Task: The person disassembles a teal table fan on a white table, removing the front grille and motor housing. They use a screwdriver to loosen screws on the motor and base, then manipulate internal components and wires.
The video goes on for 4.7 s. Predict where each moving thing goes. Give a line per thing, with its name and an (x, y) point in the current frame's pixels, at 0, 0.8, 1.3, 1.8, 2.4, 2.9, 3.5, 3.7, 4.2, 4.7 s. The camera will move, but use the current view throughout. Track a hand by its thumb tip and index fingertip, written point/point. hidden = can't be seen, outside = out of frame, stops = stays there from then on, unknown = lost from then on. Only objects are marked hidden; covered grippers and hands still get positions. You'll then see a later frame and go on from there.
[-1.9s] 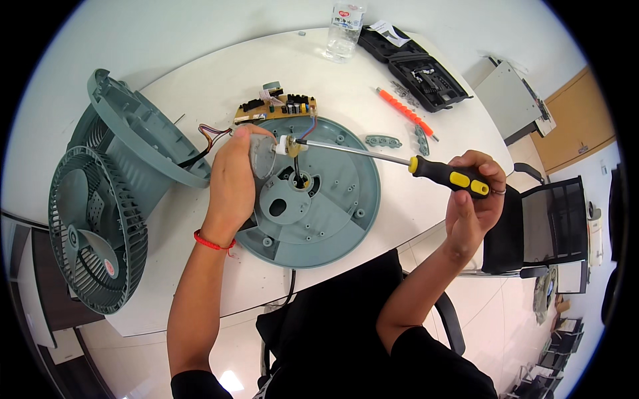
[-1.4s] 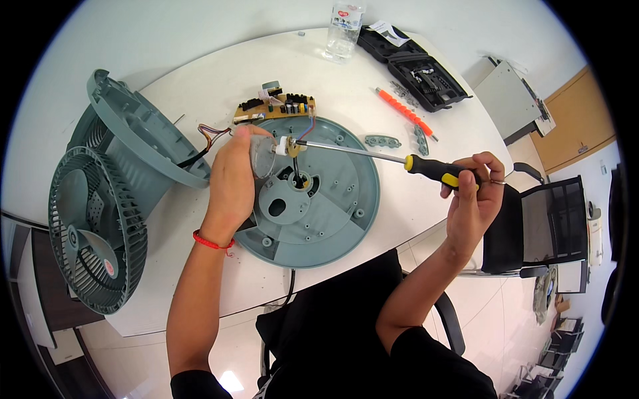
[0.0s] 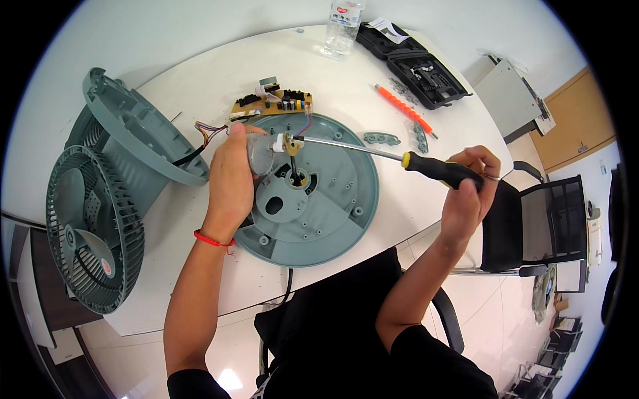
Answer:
black and yellow screwdriver: (406, 161) (407, 160) (409, 156) (402, 154) (405, 156) (408, 154) (447, 150) (449, 150) (442, 145) (438, 141)
small dark screw: (294, 138) (294, 141) (295, 138) (290, 136) (293, 137) (292, 133) (384, 113) (396, 115) (391, 109) (388, 103)
left hand: (235, 123)/(266, 143) (234, 123)/(265, 146) (234, 123)/(266, 145) (231, 124)/(262, 143) (235, 123)/(266, 144) (231, 121)/(265, 142) (230, 123)/(264, 145) (230, 123)/(264, 143) (230, 125)/(262, 145) (254, 128)/(269, 140)
right hand: (469, 176)/(473, 149) (466, 160)/(469, 150) (465, 169)/(482, 141) (448, 161)/(460, 146) (471, 159)/(462, 149) (477, 161)/(463, 151) (493, 164)/(488, 167) (490, 161)/(485, 167) (481, 157)/(474, 166) (478, 157)/(469, 164)

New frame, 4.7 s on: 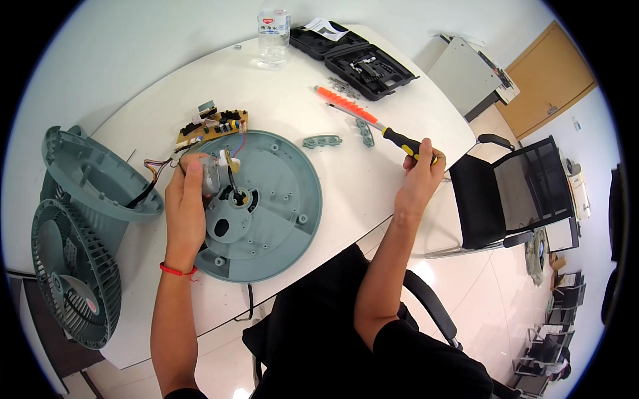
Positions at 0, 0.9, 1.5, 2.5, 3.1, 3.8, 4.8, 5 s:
black and yellow screwdriver: (385, 132) (395, 128) (403, 135) (404, 134) (407, 133) (403, 129) (398, 130) (406, 134)
small dark screw: (327, 104) (357, 100) (375, 102) (368, 95) hidden hidden hidden hidden
left hand: (193, 158)/(211, 165) (203, 177)/(195, 181) (326, 127)/(332, 117) (344, 96)/(351, 91) (340, 88)/(350, 81) (349, 96)/(361, 87) (326, 72)/(326, 65) (288, 114)/(265, 120)
right hand: (431, 139)/(423, 148) (430, 141)/(427, 147) (430, 147)/(425, 154) (425, 151)/(421, 154) (426, 150)/(422, 154) (426, 146)/(421, 150) (422, 144)/(418, 148) (439, 153)/(433, 152)

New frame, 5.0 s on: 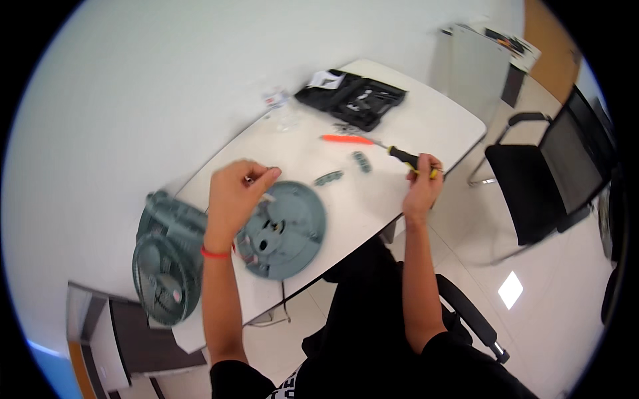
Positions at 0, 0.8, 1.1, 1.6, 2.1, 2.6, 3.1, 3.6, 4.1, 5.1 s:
black and yellow screwdriver: (390, 151) (326, 89) (329, 135) (286, 205) (268, 205) (269, 199) (302, 173) (312, 180) stops
curved brass link plate: hidden (270, 191) (263, 199) (271, 203) (276, 190) (273, 179) (292, 172) stops
left hand: (274, 173)/(265, 179) (263, 215)/(252, 201) (259, 218)/(244, 201) (264, 220)/(246, 200) (264, 209)/(244, 192) (266, 207)/(249, 189) (262, 208)/(245, 189) (264, 217)/(245, 197) stops
right hand: (425, 155)/(422, 156) (403, 69)/(395, 76) (385, 114)/(380, 119) (320, 210)/(330, 186) (291, 218)/(289, 207) (283, 214)/(285, 211) (326, 170)/(330, 164) (349, 154)/(353, 154) (341, 154)/(346, 153) (344, 158)/(348, 155)

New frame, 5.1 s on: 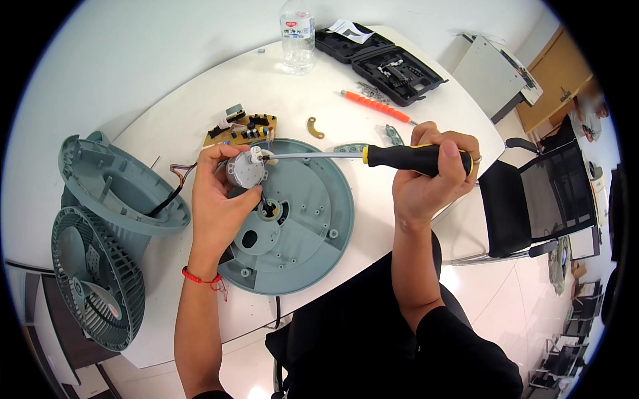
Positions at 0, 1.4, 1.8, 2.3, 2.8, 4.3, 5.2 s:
black and yellow screwdriver: (366, 155) (361, 142) (361, 137) (369, 144) (358, 146) (331, 141) (330, 136)
small round silver motor: (247, 169) (245, 169) (241, 168) (241, 174) (230, 179) (218, 180) (214, 180)
small dark screw: (264, 158) (258, 154) (258, 151) (259, 163) (245, 167) stops
left hand: (258, 190)/(236, 151) (258, 189)/(235, 151) (257, 188)/(233, 150) (249, 192)/(238, 152) (246, 184)/(228, 157) (235, 185)/(220, 159) (232, 185)/(218, 161)
right hand: (446, 145)/(444, 142) (432, 115)/(425, 120) (432, 115)/(427, 110) (438, 108)/(423, 131) (421, 130)/(424, 118) (388, 122)/(388, 105) (378, 130)/(380, 110)

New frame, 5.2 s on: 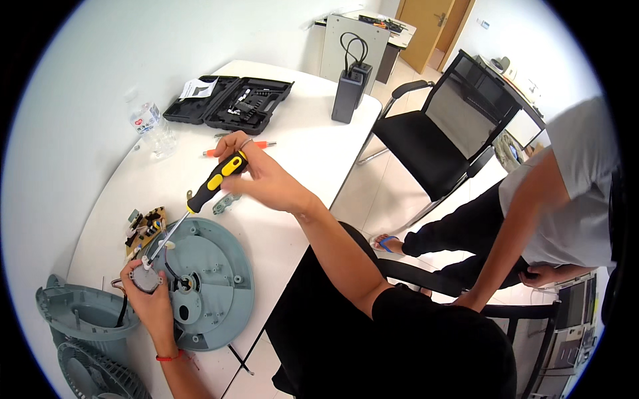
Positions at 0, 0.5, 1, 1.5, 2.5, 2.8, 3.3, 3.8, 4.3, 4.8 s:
black and yellow screwdriver: (192, 207) (193, 209) (201, 201) (205, 203) (201, 198) (208, 197) (199, 207) (197, 205) (200, 203) (200, 200)
small round silver motor: (146, 277) (147, 277) (152, 273) (152, 272) (154, 271) (156, 267) (147, 277) (146, 277) (151, 274) (152, 274)
right hand: (224, 180)/(221, 161) (226, 180)/(218, 163) (231, 162)/(226, 147) (232, 157)/(227, 160) (223, 157)/(221, 143) (229, 162)/(230, 148) (221, 172)/(222, 159) (221, 170)/(221, 159) (223, 166)/(225, 163) (234, 163)/(228, 157)

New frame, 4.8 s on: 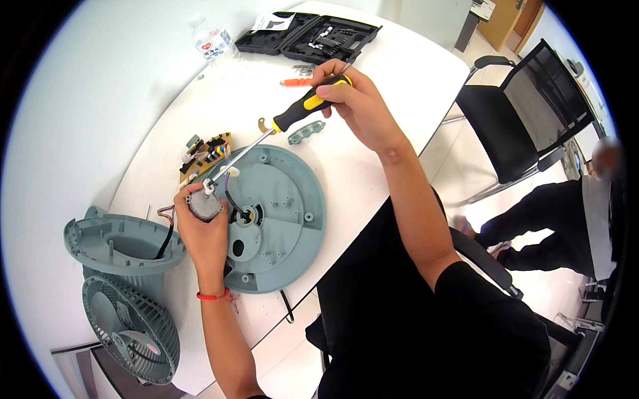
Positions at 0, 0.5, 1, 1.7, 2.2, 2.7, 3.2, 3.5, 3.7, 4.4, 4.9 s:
black and yellow screwdriver: (277, 126) (308, 91) (341, 66) (375, 58) (387, 58) (390, 59) (390, 58) (389, 57) (392, 57) stops
small round silver motor: (205, 204) (208, 202) (208, 205) (224, 194) (243, 181) stops
small dark screw: (212, 182) (227, 131) (286, 72) (335, 57) (350, 56) (328, 62) (331, 60) (330, 58) (332, 58) (332, 62) hidden
left hand: (223, 203)/(201, 186) (220, 209)/(200, 184) (208, 219)/(196, 188) (297, 85)/(301, 74) (290, 60)/(298, 58) (295, 62)/(298, 63) (295, 63)/(296, 64) (295, 61)/(298, 61) (294, 65)/(300, 61) (297, 70)/(300, 63) (290, 65)/(297, 56)
right hand: (322, 89)/(314, 83) (354, 63)/(352, 65) (380, 52)/(389, 56) (407, 47)/(412, 55) (424, 48)/(424, 57) (430, 46)/(430, 55) stops

